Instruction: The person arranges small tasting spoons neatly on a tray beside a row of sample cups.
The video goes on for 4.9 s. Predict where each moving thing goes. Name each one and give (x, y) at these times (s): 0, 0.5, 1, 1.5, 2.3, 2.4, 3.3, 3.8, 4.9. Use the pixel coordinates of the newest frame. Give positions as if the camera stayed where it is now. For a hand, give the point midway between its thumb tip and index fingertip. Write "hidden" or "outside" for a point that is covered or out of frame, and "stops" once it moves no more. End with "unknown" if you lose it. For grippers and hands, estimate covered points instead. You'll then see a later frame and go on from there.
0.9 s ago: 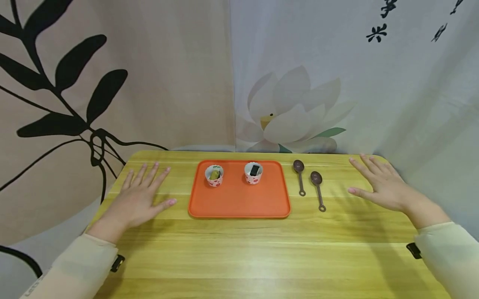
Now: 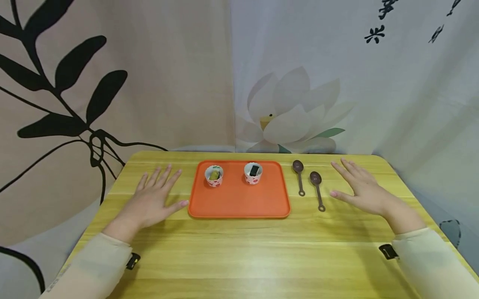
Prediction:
left hand: (180, 184) (184, 186) (187, 191) (190, 196) (195, 199) (195, 200) unknown
right hand: (328, 177) (318, 180) (307, 186) (294, 191) (281, 197) stops

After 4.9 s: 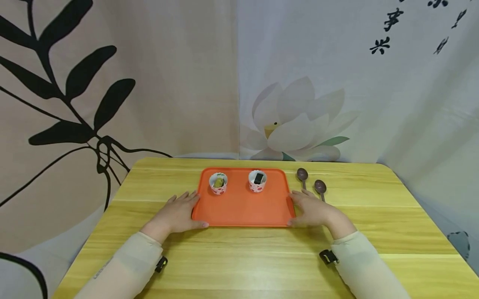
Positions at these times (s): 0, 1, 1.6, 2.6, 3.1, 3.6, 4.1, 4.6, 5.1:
right hand: (283, 207) (301, 197) (311, 196) (320, 198) stops

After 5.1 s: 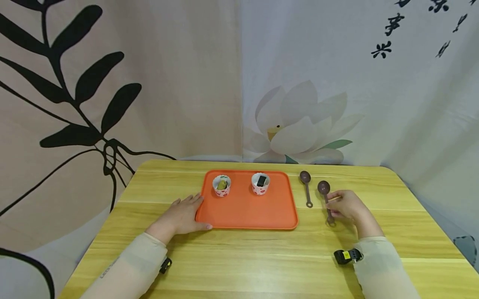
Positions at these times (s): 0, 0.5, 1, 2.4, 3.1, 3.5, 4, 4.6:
brown plastic spoon: (326, 200) (324, 195) (319, 190) (292, 181) (275, 179) (267, 180) (259, 181) (251, 183)
right hand: (322, 202) (320, 197) (314, 192) (286, 182) (270, 181) (263, 181) (254, 183) (245, 185)

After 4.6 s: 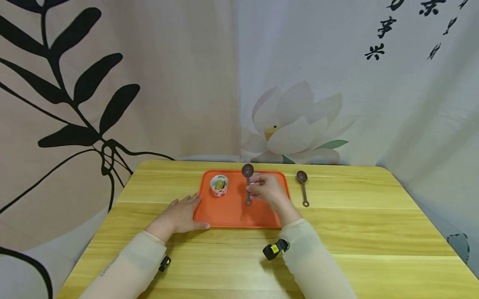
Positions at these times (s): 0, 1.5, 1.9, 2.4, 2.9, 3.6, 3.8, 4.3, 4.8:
brown plastic spoon: (248, 183) (238, 197) stops
right hand: (243, 185) (233, 196) (233, 199) (233, 199) (233, 200) (233, 199) (232, 200) (234, 200) (238, 196)

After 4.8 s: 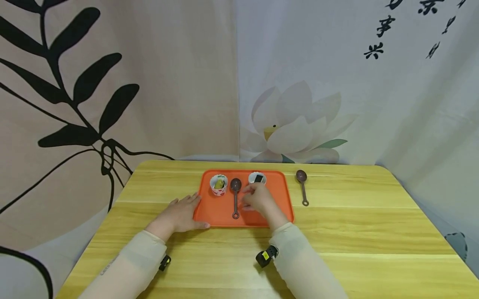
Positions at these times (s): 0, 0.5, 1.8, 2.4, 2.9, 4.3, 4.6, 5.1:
right hand: (238, 195) (240, 192) (266, 179) (282, 177) (291, 178) (298, 184) stops

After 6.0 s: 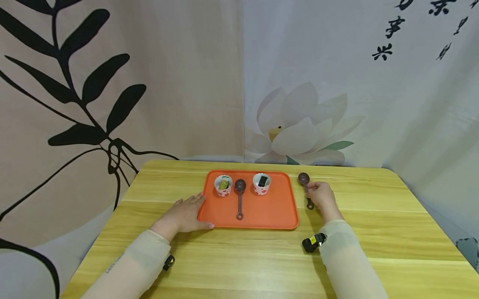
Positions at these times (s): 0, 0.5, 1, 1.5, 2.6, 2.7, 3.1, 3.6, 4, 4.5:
brown plastic spoon: (307, 189) (306, 191) (305, 192) (306, 194) (301, 190) (301, 190) (296, 190) (290, 191) (287, 190) (284, 193)
right hand: (302, 191) (301, 193) (301, 194) (300, 194) (297, 190) (296, 190) (291, 190) (285, 191) (283, 191) (279, 194)

